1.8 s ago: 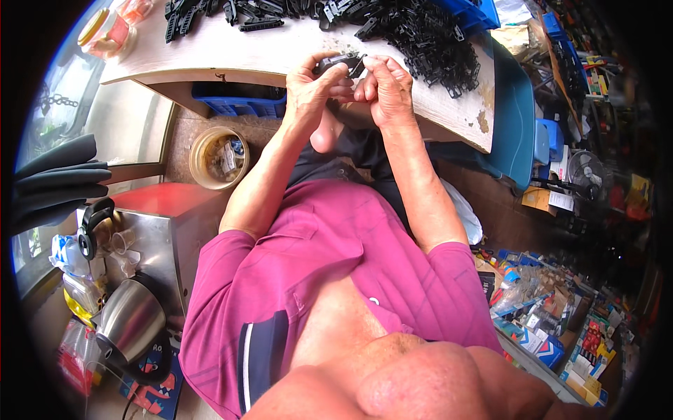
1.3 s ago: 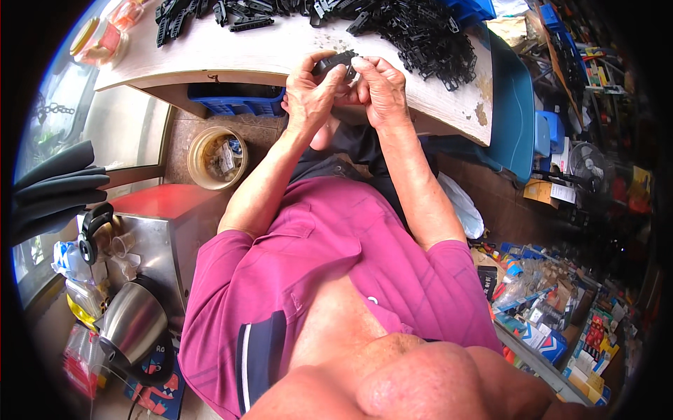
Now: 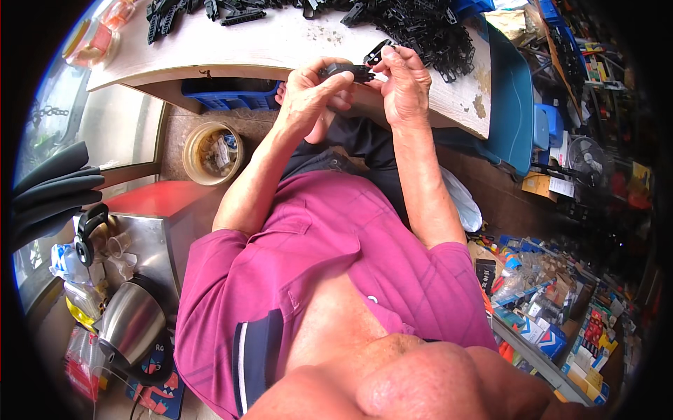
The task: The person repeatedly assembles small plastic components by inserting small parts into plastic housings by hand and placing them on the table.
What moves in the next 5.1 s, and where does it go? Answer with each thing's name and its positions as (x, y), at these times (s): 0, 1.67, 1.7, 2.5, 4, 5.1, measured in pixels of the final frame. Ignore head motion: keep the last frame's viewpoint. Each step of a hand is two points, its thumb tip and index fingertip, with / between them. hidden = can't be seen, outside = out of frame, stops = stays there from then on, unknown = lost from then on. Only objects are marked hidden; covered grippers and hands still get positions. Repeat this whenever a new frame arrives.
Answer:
black plastic housing: (345, 72) (359, 82) (362, 82) (504, 92) hidden hidden
small black plastic clip: hidden hidden hidden hidden (419, 75) (373, 68)
left hand: (347, 75)/(350, 68) (353, 78)/(351, 78) (356, 79)/(354, 79) (361, 82)/(361, 80) (414, 83)/(415, 66) (336, 40)/(327, 37)
right hand: (387, 52)/(387, 52) (372, 71)/(362, 82) (373, 73)/(362, 84) (498, 93)/(489, 96) (426, 81)/(419, 89) (388, 69)/(384, 76)

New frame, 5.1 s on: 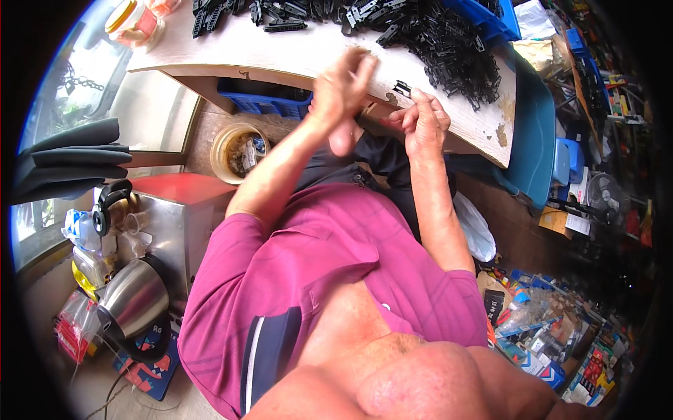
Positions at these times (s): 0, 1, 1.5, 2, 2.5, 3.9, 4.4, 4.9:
black plastic housing: (285, 27) (333, 49) (393, 86) (390, 87) (359, 57) (368, 46) (350, 47) (364, 83)
small black plastic clip: hidden hidden hidden hidden hidden (385, 63) (386, 59) (386, 79)
left hand: (370, 59)/(361, 55) (336, 57)/(332, 45) (392, 94)/(397, 81) (400, 93)/(402, 83) (361, 59)/(358, 54) (375, 53)/(368, 43) (360, 53)/(354, 42) (367, 87)/(368, 83)
right hand: (417, 92)/(413, 98) (427, 86)/(421, 92) (419, 85)/(418, 91) (413, 86)/(415, 94) (400, 59)/(402, 66) (377, 68)/(380, 64) (393, 67)/(392, 66) (383, 84)/(382, 77)

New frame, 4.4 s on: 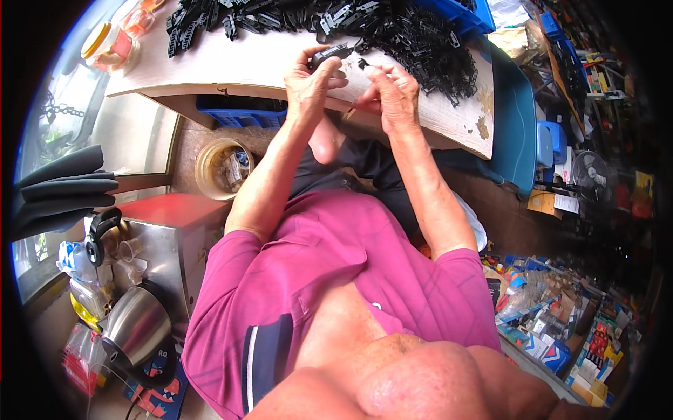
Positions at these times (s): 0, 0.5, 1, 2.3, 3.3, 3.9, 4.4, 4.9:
black plastic housing: (327, 56) (343, 90) (343, 102) (380, 116) hidden hidden hidden hidden
small black plastic clip: (363, 64) (364, 84) (363, 94) hidden hidden hidden hidden hidden
small black plastic clip: hidden hidden hidden hidden (448, 96) (455, 103) (415, 105) (394, 95)
left hand: (336, 60)/(330, 49) (346, 94)/(346, 89) (343, 109)/(345, 104) (376, 108)/(374, 111) (349, 143)/(342, 132) (372, 143)/(371, 135) (412, 106)/(411, 95) (375, 78)/(372, 71)
right hand: (371, 72)/(369, 70) (362, 89)/(360, 83) (360, 101)/(358, 94) (393, 110)/(378, 115) (455, 99)/(456, 100) (457, 104)/(456, 112) (420, 104)/(413, 106) (407, 94)/(406, 98)

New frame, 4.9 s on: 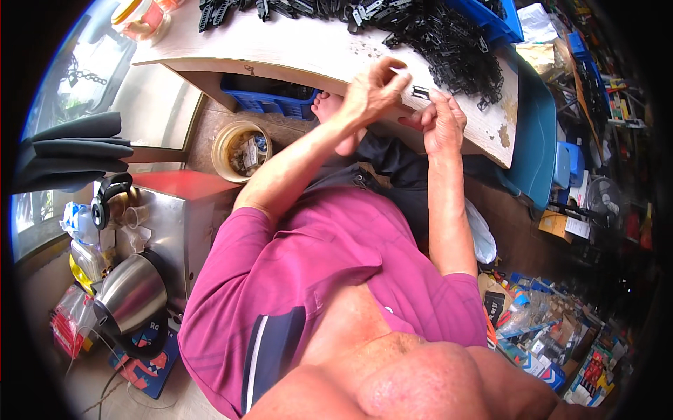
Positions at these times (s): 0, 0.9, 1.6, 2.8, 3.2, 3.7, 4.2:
small black plastic clip: (421, 92) (421, 94) (421, 95) (407, 82) hidden hidden hidden
black plastic housing: hidden (325, 41) (353, 50) (395, 80) (381, 75) (352, 50) (351, 52)
left hand: (403, 74)/(401, 67) (317, 47)/(331, 29) (352, 53)/(354, 37) (399, 88)/(402, 75) (384, 69)/(385, 68) (359, 55)/(354, 47) (359, 55)/(355, 48)
right hand: (433, 93)/(432, 97) (433, 92)/(431, 96) (434, 91)/(431, 98) (417, 79)/(416, 85) (401, 69)/(406, 75) (381, 48)/(390, 45) (382, 46)/(385, 46)

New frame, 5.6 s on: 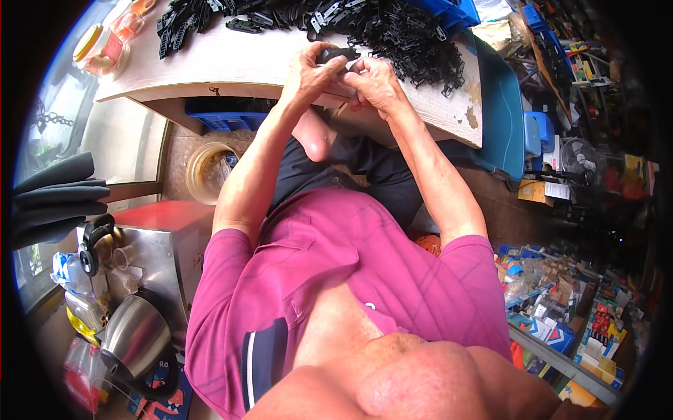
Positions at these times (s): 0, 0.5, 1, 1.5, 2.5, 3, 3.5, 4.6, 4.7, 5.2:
black plastic housing: (338, 55) (330, 64) (343, 89) (346, 96) (402, 95) hidden hidden hidden hidden hidden
small black plastic clip: (350, 69) (348, 76) (360, 80) (360, 88) hidden hidden hidden hidden hidden hidden
small black plastic clip: hidden hidden hidden hidden hidden hidden (393, 69) (371, 76) (374, 77) (377, 75)
black plastic housing: (243, 26) (243, 26) (243, 26) (243, 26) (243, 26) (243, 26) (243, 26) (250, 25) (250, 24) (276, 39)
left hand: (342, 58)/(336, 51) (337, 68)/(332, 60) (347, 95)/(347, 91) (348, 103)/(349, 102) (377, 77)/(372, 71) (367, 60)/(366, 55) (391, 75)/(387, 61) (260, 29)/(262, 8) (244, 34)/(247, 14) (273, 48)/(269, 37)
right hand: (344, 77)/(349, 78) (357, 73)/(352, 73) (364, 82)/(359, 77) (365, 91)/(359, 86) (418, 96)/(410, 111) (484, 98)/(471, 100) (403, 71)/(391, 77) (387, 74)/(384, 79) stops

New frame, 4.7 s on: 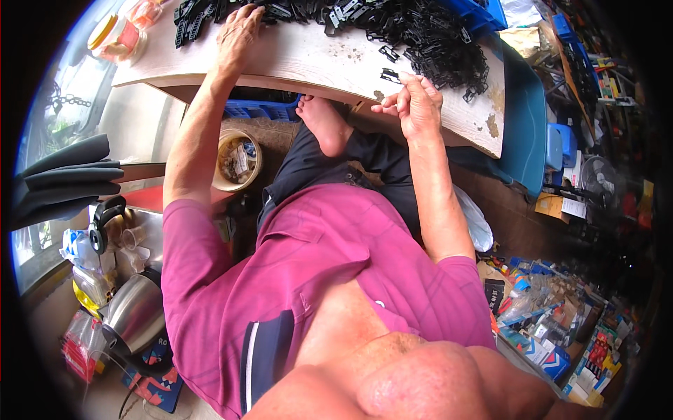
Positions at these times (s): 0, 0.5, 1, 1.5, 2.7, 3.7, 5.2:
black plastic housing: (263, 18) (289, 33) (362, 68) (365, 72) (349, 56) (363, 44) (373, 66)
left hand: (257, 27)/(260, 7) (286, 42)/(282, 31) (365, 76)/(369, 63) (362, 81)/(369, 66) (357, 65)/(352, 53) (370, 49)/(366, 38) (373, 73)/(374, 61)
right hand: (403, 74)/(400, 79) (405, 74)/(403, 83) (393, 65)/(394, 71) (387, 68)/(387, 74) (380, 28)/(385, 34) (396, 58)/(390, 73) (409, 55)/(408, 64)

